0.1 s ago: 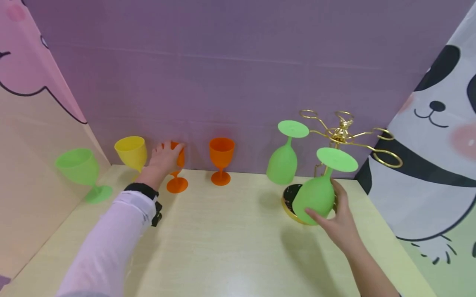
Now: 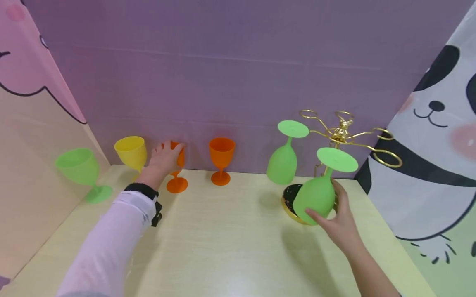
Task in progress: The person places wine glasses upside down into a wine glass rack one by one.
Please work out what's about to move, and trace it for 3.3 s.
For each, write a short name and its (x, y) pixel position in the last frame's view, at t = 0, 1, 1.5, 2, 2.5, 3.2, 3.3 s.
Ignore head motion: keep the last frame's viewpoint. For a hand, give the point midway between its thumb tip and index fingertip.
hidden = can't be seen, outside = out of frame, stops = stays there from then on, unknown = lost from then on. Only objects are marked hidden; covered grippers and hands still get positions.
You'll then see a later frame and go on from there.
right hand: (321, 194) (332, 192) (360, 185) (383, 163) (381, 132) (360, 118) (359, 115)

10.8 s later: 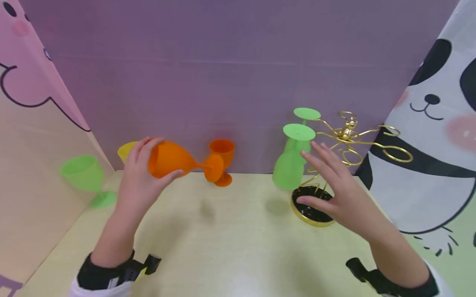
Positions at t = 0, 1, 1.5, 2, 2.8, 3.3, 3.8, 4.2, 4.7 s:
orange plastic wine glass: (178, 162) (219, 192) (231, 197) (247, 207) (252, 215) stops
left hand: (174, 156) (203, 183) (213, 187) (229, 194) (242, 207) stops
right hand: (301, 178) (289, 202) (275, 208) (268, 213) (260, 215) (256, 218) stops

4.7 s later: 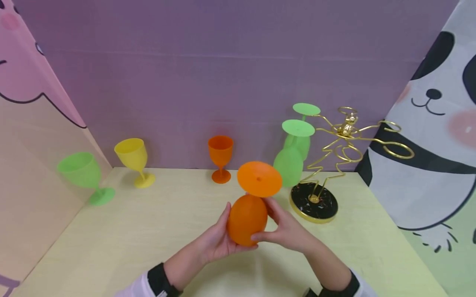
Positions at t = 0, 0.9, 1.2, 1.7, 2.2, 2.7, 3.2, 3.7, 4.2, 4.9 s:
orange plastic wine glass: (249, 214) (249, 212) (253, 207) (270, 191) (291, 177) (304, 175) (313, 175) (317, 177) (318, 182) (320, 185)
left hand: (242, 207) (242, 205) (237, 200) (188, 172) (120, 146) (85, 134) (95, 140) unknown
right hand: (253, 213) (253, 210) (256, 206) (275, 191) (294, 176) (308, 171) (317, 171) (323, 173) (325, 177) (324, 181)

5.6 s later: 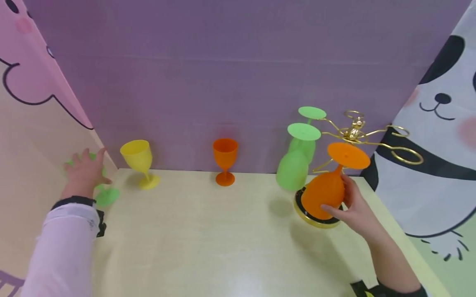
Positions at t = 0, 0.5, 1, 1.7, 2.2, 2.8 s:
right hand: (331, 187) (332, 187) (335, 187) (374, 174) (391, 153) (373, 119)

